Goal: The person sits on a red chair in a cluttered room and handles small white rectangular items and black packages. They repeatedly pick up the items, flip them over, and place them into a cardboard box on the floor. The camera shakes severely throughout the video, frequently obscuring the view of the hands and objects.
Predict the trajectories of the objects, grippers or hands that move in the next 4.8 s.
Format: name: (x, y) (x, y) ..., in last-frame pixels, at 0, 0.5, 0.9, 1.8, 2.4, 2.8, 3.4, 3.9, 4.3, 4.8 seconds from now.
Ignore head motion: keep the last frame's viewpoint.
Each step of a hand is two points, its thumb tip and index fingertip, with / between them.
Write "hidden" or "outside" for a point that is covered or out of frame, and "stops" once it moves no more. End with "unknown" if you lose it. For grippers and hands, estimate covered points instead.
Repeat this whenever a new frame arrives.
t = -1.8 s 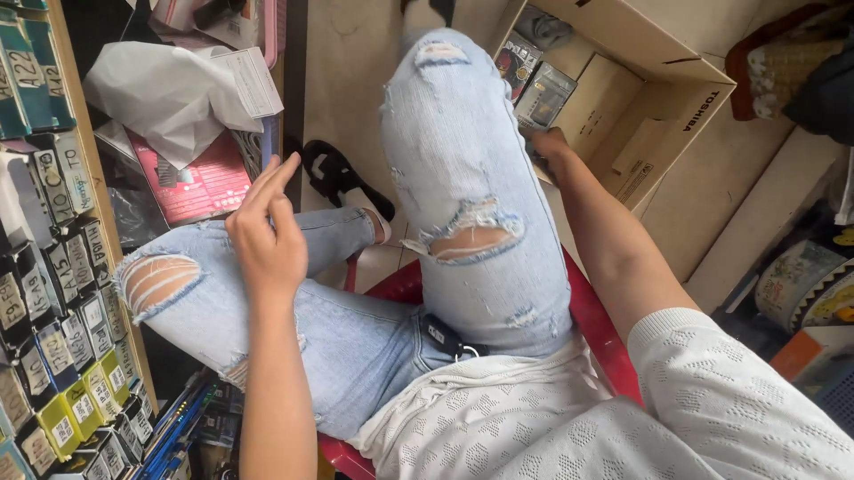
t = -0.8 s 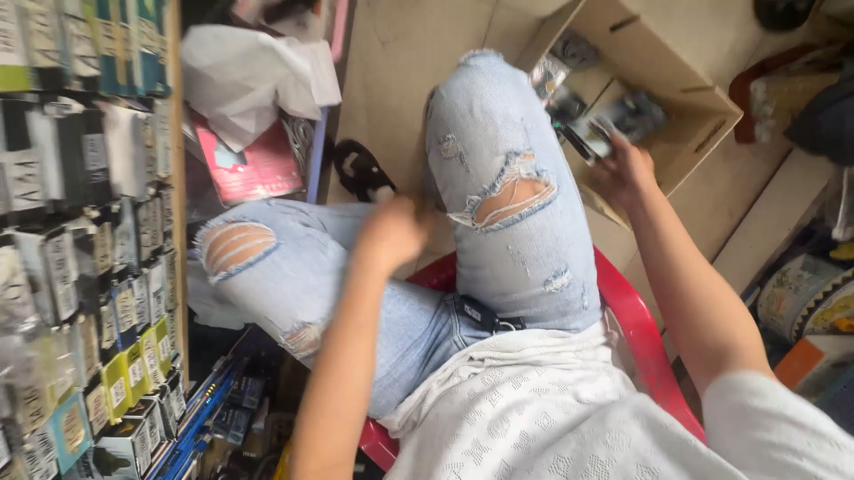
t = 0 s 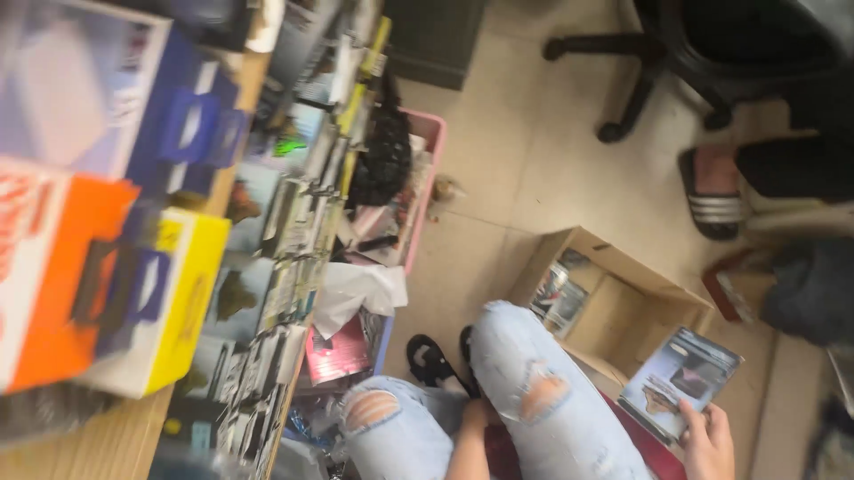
silver screen protector package: (681, 383) (686, 387) (658, 385) (478, 345) (453, 300) (457, 300) (463, 296) (535, 258) (666, 275) (629, 300)
stack of white sleeves: hidden hidden hidden hidden hidden hidden (410, 358) (406, 354) (458, 370) (479, 375)
left hand: (507, 423)/(494, 420) (514, 399)/(504, 387) (514, 386)/(510, 379) (507, 377)/(496, 368) (428, 383)/(430, 368) (418, 377)/(426, 358) (415, 365)/(411, 344) (381, 384)/(381, 359) (431, 362)/(436, 345) (466, 354)/(464, 351)
right hand: (682, 405)/(686, 406) (703, 416)/(695, 417) (678, 412)/(668, 405) (493, 372)/(487, 360) (456, 334)/(460, 313) (450, 349)/(467, 309) (452, 343)/(460, 308) (522, 296)/(520, 261) (655, 289)/(668, 275) (666, 318)/(682, 301)

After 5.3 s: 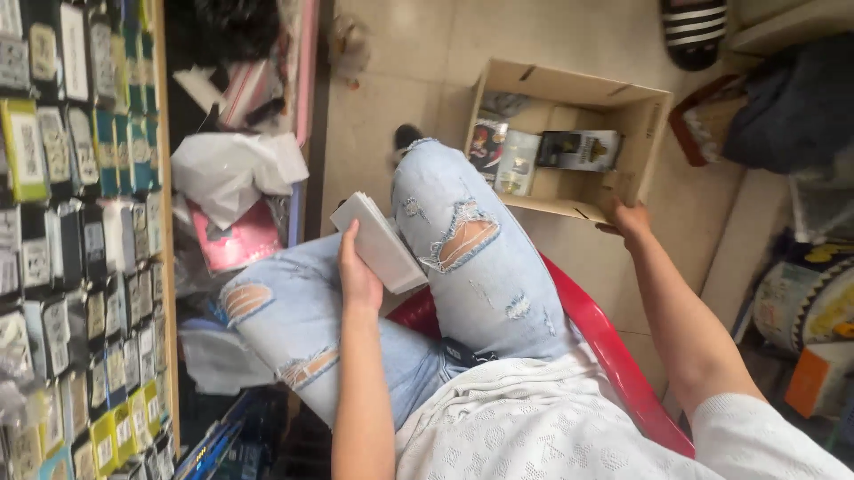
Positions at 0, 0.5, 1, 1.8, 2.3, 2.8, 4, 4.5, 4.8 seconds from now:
Toshiba cardboard box: (567, 144) (562, 131) (551, 125) stops
stack of white sleeves: (379, 243) (364, 248) (325, 275) (340, 239) (339, 263) (332, 273) (337, 289) (356, 294) (355, 320)
single white sleeve: hidden hidden hidden (340, 231) (349, 247) (350, 270) (336, 272) (354, 281) (358, 314)
black screen protector with gold logo: hidden hidden hidden hidden hidden (336, 217) (334, 201) (381, 167) (332, 247)
left hand: (361, 218)/(368, 216) (332, 226)/(349, 226) (286, 265)/(271, 242) (306, 260)/(329, 232) (318, 261)/(325, 247) (310, 270)/(319, 246) (328, 278)/(344, 283) (339, 287)/(357, 271) (328, 302)/(344, 316)
right hand: (615, 197)/(623, 199) (627, 185)/(655, 174) (420, 157)/(411, 151) (349, 218)/(362, 204) (351, 206)/(349, 181) (349, 214)/(348, 210) (344, 202)/(345, 203) (386, 148)/(372, 129) (338, 215)/(340, 207)

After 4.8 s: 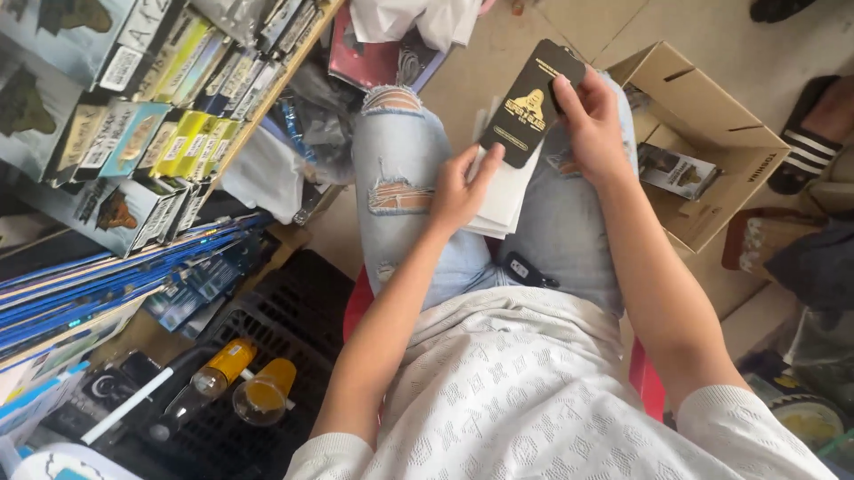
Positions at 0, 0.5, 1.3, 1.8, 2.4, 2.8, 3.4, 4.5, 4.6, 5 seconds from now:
stack of white sleeves: (502, 184) (499, 171) (489, 177) (498, 180) (436, 230) (475, 150) (401, 262) (507, 168) (500, 156) (509, 165)
single white sleeve: (508, 180) (504, 171) (493, 173) (503, 177) (438, 225) (479, 146) (403, 259) (513, 165) (506, 153) (514, 162)
black screen protector with gold logo: (531, 104) (525, 92) (512, 88) (523, 95) (414, 146) (450, 65) (365, 212) (542, 78) (534, 71) (543, 86)
left hand: (496, 151)/(486, 177) (493, 144)/(489, 168) (487, 143)/(485, 163) (492, 157)/(486, 175) (411, 204)/(428, 215) (441, 144)/(436, 125) (366, 246)/(399, 243) (502, 131)/(508, 144) (499, 128)/(503, 142) (506, 136)/(503, 162)
right hand: (560, 78)/(553, 76) (533, 118)/(525, 73) (512, 146)/(494, 105) (565, 79)/(574, 50) (473, 131)/(460, 101) (277, 424)/(214, 410) outside (558, 76)/(556, 19) (539, 92)/(527, 50) (580, 65)/(563, 27)

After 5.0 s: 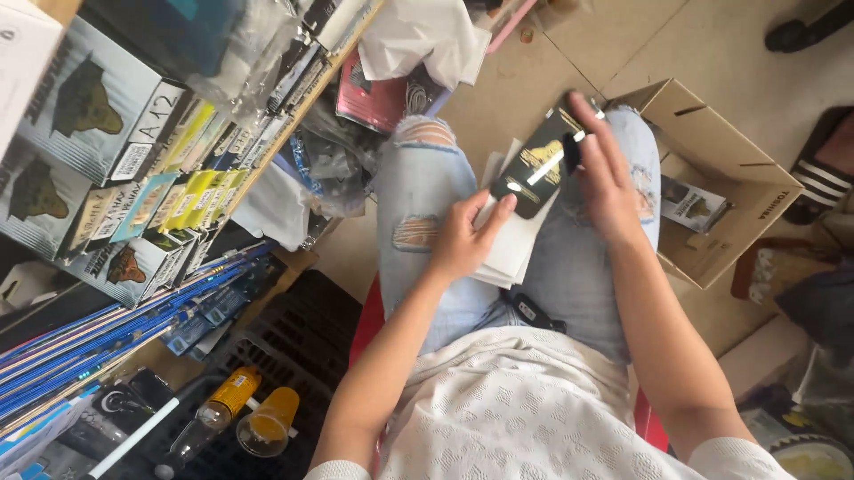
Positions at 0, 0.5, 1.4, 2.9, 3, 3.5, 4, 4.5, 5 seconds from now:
stack of white sleeves: (510, 227) (502, 222) (492, 210) (506, 225) (507, 225) (497, 210) (502, 223) (490, 206) (497, 212)
single white sleeve: (515, 224) (506, 220) (496, 210) (509, 221) (510, 220) (501, 207) (507, 220) (493, 226) (501, 218)
black screen protector with gold logo: (544, 157) (532, 148) (516, 132) (532, 151) (532, 150) (511, 127) (532, 142) (539, 140) (559, 119)
left hand: (507, 200)/(505, 221) (496, 194)/(501, 209) (483, 185)/(492, 197) (503, 196)/(490, 222) (503, 198)/(489, 223) (487, 186)/(495, 186) (514, 200)/(510, 213) (483, 186)/(493, 202) (492, 195)/(489, 220)
right hand: (580, 146)/(565, 104) (548, 162)/(542, 124) (514, 196)/(490, 167) (561, 143)/(568, 94) (559, 148)/(565, 98) (556, 154)/(573, 98) (543, 150)/(541, 147) (547, 153)/(550, 151) (561, 144)/(565, 114)

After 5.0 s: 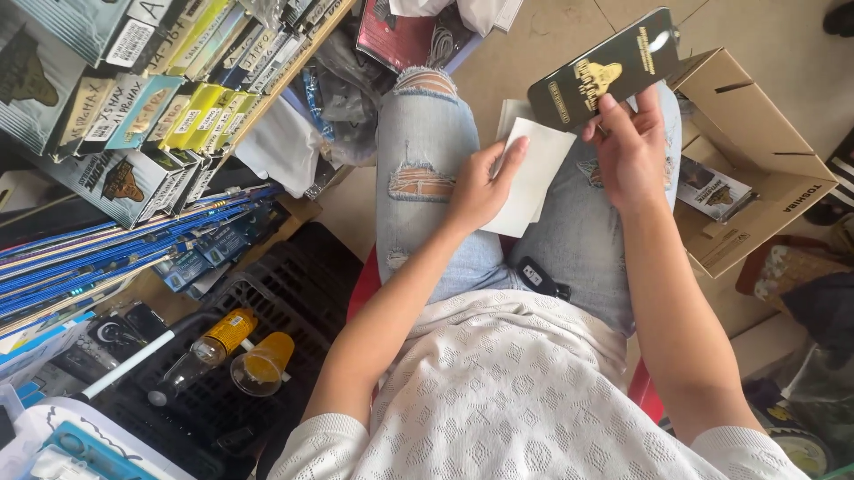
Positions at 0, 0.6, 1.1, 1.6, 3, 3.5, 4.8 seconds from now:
stack of white sleeves: (524, 168) (521, 170) (524, 174) (529, 160) (541, 164) (544, 164) (542, 148)
single white sleeve: (526, 177) (529, 179) (541, 180) (566, 163) (703, 217) stops
black screen protector with gold logo: (603, 72) (581, 102) (572, 108) (550, 161) hidden hidden hidden
left hand: (522, 147)/(514, 176) (527, 150)/(529, 167) (533, 152)/(524, 174) (530, 136)/(535, 146) (536, 146)/(550, 151) (506, 146)/(558, 138) (538, 137)/(538, 107)
right hand: (602, 100)/(611, 67) (586, 124)/(587, 98) (568, 129)/(619, 45) (587, 136)/(597, 97) (693, 238)/(696, 239) (756, 191)/(773, 187) (611, 100)/(611, 91)

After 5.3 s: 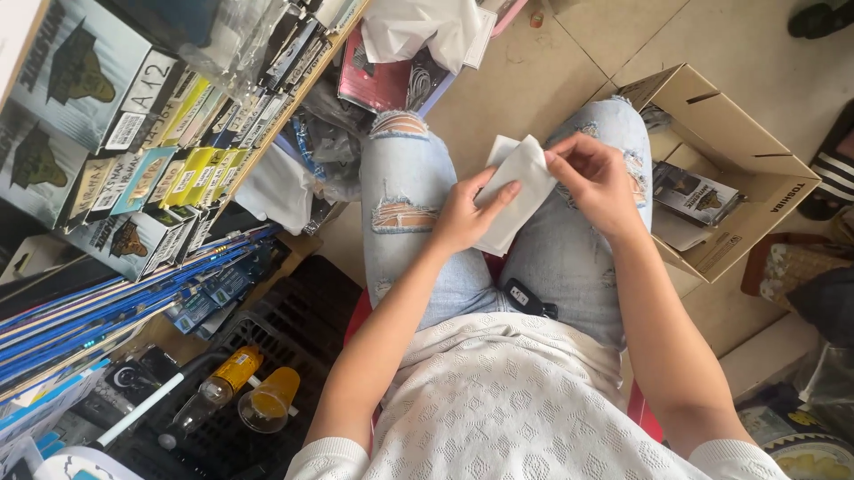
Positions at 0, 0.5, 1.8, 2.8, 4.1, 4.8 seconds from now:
black screen protector with gold logo: hidden (561, 128) (542, 136) (526, 121) (537, 131) (546, 141)
left hand: (523, 183)/(518, 192) (520, 179)/(513, 191) (493, 167)/(510, 174) (479, 162)/(497, 168) (492, 168)/(504, 177) (500, 176)/(511, 180)
right hand: (541, 154)/(544, 157) (568, 126)/(569, 132) (526, 179)/(508, 148) (525, 178)/(510, 144) (554, 144)/(573, 87) (558, 138)/(569, 101)

